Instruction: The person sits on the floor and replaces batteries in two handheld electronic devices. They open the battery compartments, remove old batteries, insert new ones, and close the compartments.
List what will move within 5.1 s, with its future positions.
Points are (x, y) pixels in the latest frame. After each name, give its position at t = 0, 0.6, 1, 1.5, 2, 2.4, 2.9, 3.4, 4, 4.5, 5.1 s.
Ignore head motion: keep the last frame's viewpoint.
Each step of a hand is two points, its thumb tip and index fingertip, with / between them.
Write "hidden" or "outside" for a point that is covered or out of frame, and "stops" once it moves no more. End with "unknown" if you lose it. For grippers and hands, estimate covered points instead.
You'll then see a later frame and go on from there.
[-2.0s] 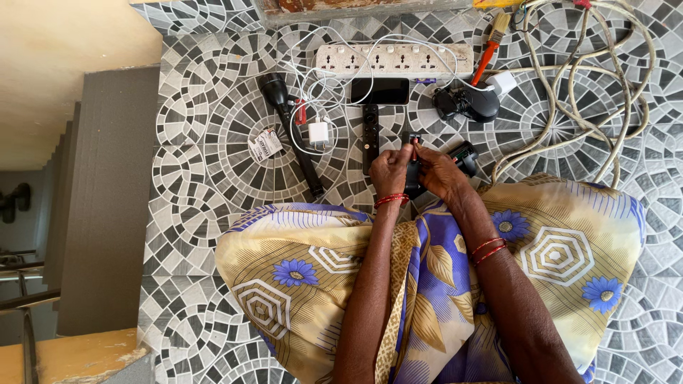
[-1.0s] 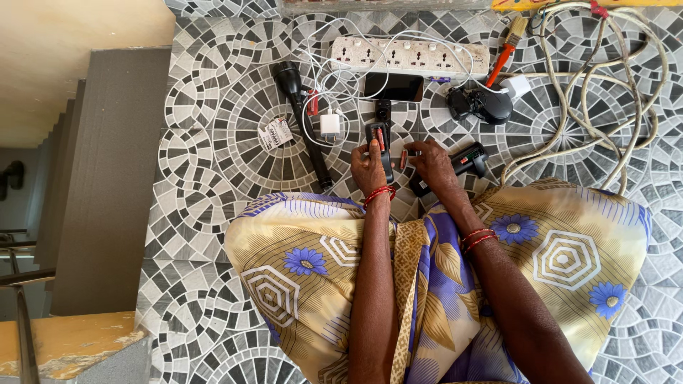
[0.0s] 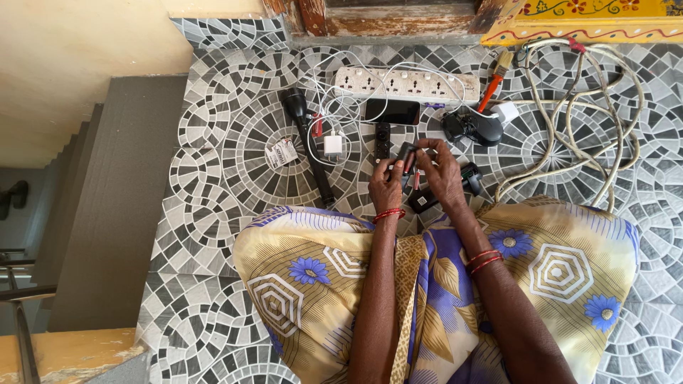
short black remote control: (401, 162) (396, 163) (410, 164) (441, 175) (433, 171) (429, 170) (425, 174) (427, 173) (421, 173) (416, 182) (417, 184)
small red battery: (409, 163) (402, 170) (411, 177) (432, 177) (432, 163) hidden hidden hidden (419, 170) (415, 168) (411, 166)
left hand: (400, 161)/(397, 164) (385, 150)/(391, 147) (389, 150)/(391, 149) (419, 189)/(421, 158) (437, 185)/(423, 159) (437, 182)/(429, 156) (434, 184)/(420, 165) (434, 187)/(421, 167) (427, 180)/(418, 163) (424, 176)/(408, 156) (411, 168)/(406, 161)
right hand: (419, 155)/(420, 148) (411, 176)/(408, 173) (426, 167)/(408, 166) (441, 155)/(428, 167) (444, 160)/(428, 154) (440, 161)/(424, 148) (431, 167)/(412, 163) (434, 165)/(417, 154) (426, 163)/(409, 158) (420, 164)/(407, 169) (423, 163)/(409, 163)

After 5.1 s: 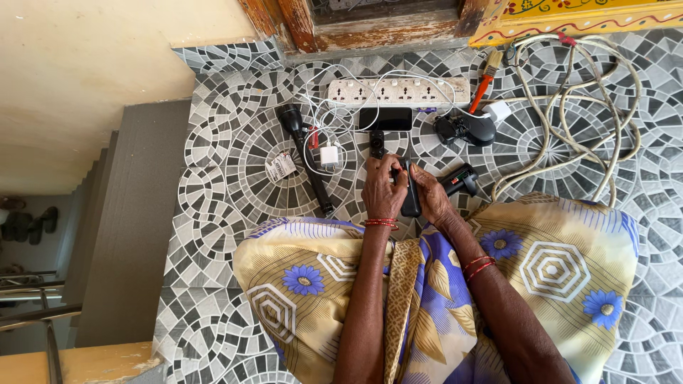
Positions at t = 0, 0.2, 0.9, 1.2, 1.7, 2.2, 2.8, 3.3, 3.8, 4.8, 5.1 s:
short black remote control: (408, 189) (405, 184) (401, 166) (376, 161) (400, 172) (405, 168) (405, 176) stops
long black remote control: (377, 148) (377, 148) (377, 148) (377, 148) (377, 148) (377, 148) (377, 148) (377, 148) (377, 148) (389, 142) (384, 156)
small red battery: (403, 171) (402, 170) (409, 172) (411, 173) (421, 172) (417, 174) (424, 175) stops
left hand: (402, 173)/(396, 166) (392, 167)/(385, 165) (401, 188)/(400, 156) (384, 167)/(380, 165) (402, 174)/(393, 166) (407, 180)/(395, 168) (429, 223)/(425, 223) (435, 257)/(433, 254) (410, 205)/(406, 210) (389, 179)/(375, 174) (393, 178)/(393, 188)
right hand: (415, 167)/(402, 168) (416, 163)/(405, 166) (416, 166)/(411, 168) (419, 168)/(415, 159) (418, 172)/(423, 168) (423, 175)/(419, 164) (436, 232)/(437, 232) (446, 251)/(447, 252) (431, 240)/(431, 239) (478, 220)/(462, 204) (464, 200)/(446, 186)

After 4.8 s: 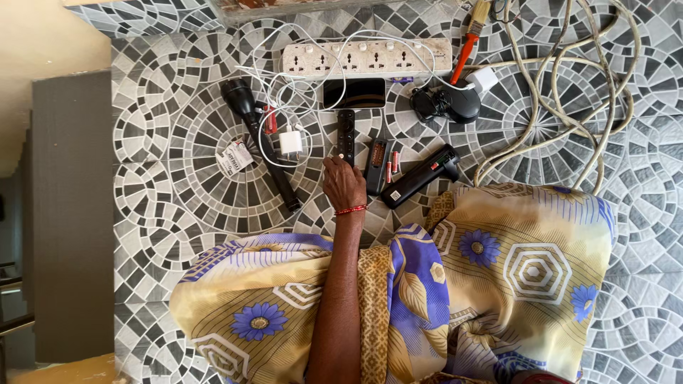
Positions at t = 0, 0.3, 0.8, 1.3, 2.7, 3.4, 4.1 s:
short black remote control: (377, 165) (377, 165) (378, 162) (391, 160) hidden hidden (383, 168)
long black remote control: (346, 141) (340, 161) (307, 180) (323, 182) (359, 179) (357, 193) (325, 190)
left hand: (355, 166)/(339, 162) (359, 168)/(360, 177) (334, 182)/(336, 178) (351, 183)/(354, 182) (351, 180)/(369, 172) (329, 166)/(334, 170) (334, 166)/(334, 156)
right hand: (451, 264)/(431, 245) (435, 229)/(413, 213) (347, 175)/(361, 148) (362, 175)/(376, 150) (379, 172)/(373, 153) (398, 167)/(393, 151) (353, 194)/(350, 169)

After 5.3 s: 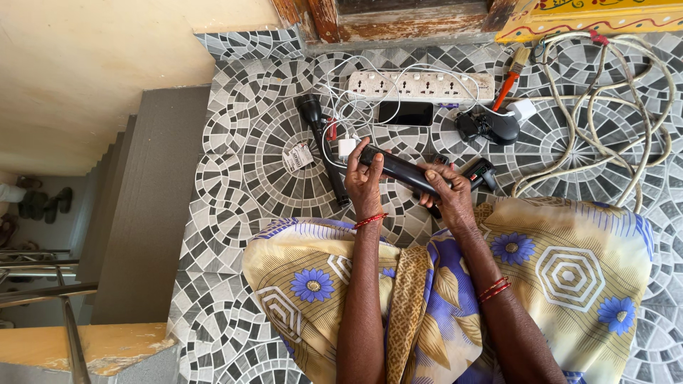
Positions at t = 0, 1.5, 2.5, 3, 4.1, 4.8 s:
long black remote control: (406, 172) (453, 197) (443, 182) (450, 173) (448, 183) (451, 177)
left hand: (380, 154)/(367, 138) (448, 214)/(446, 187) (446, 195)/(440, 175) (449, 190)/(440, 170) (462, 193)/(445, 182) (462, 193)/(450, 175)
right hand: (432, 174)/(422, 171) (460, 167)/(453, 164) (437, 149)/(430, 149) (471, 134)/(445, 141) (461, 131)/(435, 156) (474, 126)/(443, 148)

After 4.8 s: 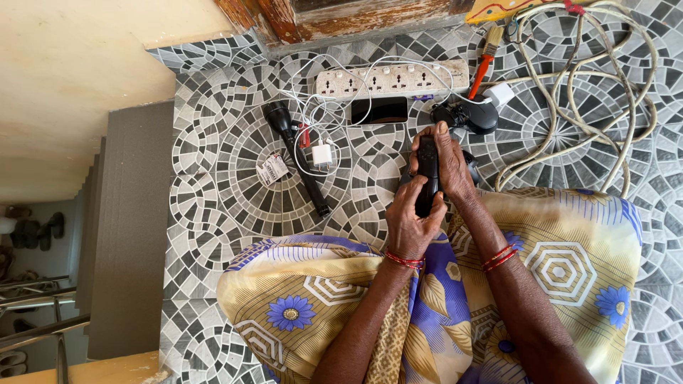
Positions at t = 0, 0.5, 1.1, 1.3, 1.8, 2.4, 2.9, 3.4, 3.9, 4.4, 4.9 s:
long black remote control: (427, 178) (425, 187) (424, 173) (415, 179) (368, 167) (351, 169) (351, 171) (375, 183) (389, 174) (410, 165) (396, 160)
black battery cover: hidden hidden hidden (428, 168) (399, 186) (376, 204) (389, 193) (377, 201) (360, 212) (334, 229) (334, 229)
left hand: (440, 195)/(425, 176) (442, 198)/(424, 180) (418, 200)/(411, 179) (409, 199)/(404, 177) (348, 154)/(360, 142) (333, 142)/(352, 148) (320, 145)/(347, 145) (346, 150)/(390, 172) (391, 175)/(401, 181) (415, 194)/(407, 190) (403, 174)/(400, 191)
right hand: (446, 122)/(416, 147) (431, 132)/(409, 160) (434, 162)/(419, 147) (430, 168)/(421, 149) (404, 177)/(401, 167) (373, 202)/(390, 177) (395, 198)/(398, 178) (396, 178)/(398, 164) (397, 128)/(394, 123) (406, 103)/(374, 114) (382, 111)/(375, 111)

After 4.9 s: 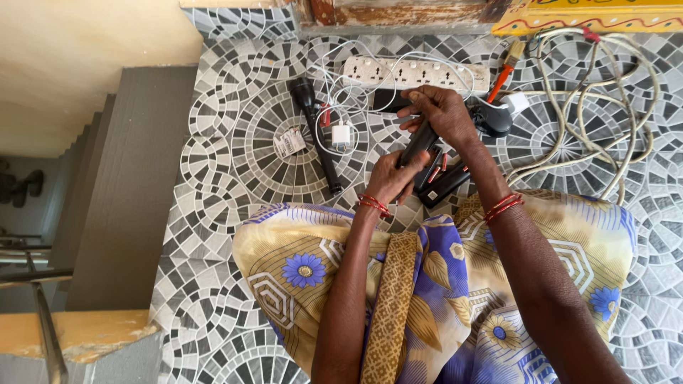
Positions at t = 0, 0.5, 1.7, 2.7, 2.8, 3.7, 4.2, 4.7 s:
long black remote control: (418, 143) (384, 140) (391, 137) (400, 151) (400, 156) (402, 163) (403, 170) (404, 172)
left hand: (425, 155)/(416, 174) (386, 133)/(394, 136) (382, 139)/(373, 145) (418, 158)/(400, 156) (415, 155)/(400, 155) (400, 155)/(401, 130) (402, 147)/(397, 134) (408, 148)/(393, 141)
right hand: (413, 95)/(403, 96) (431, 114)/(423, 119) (425, 126)/(419, 119) (412, 139)/(413, 121) (410, 144)/(411, 122) (406, 158)/(410, 138) (396, 176)/(407, 140) (398, 179)/(408, 147)

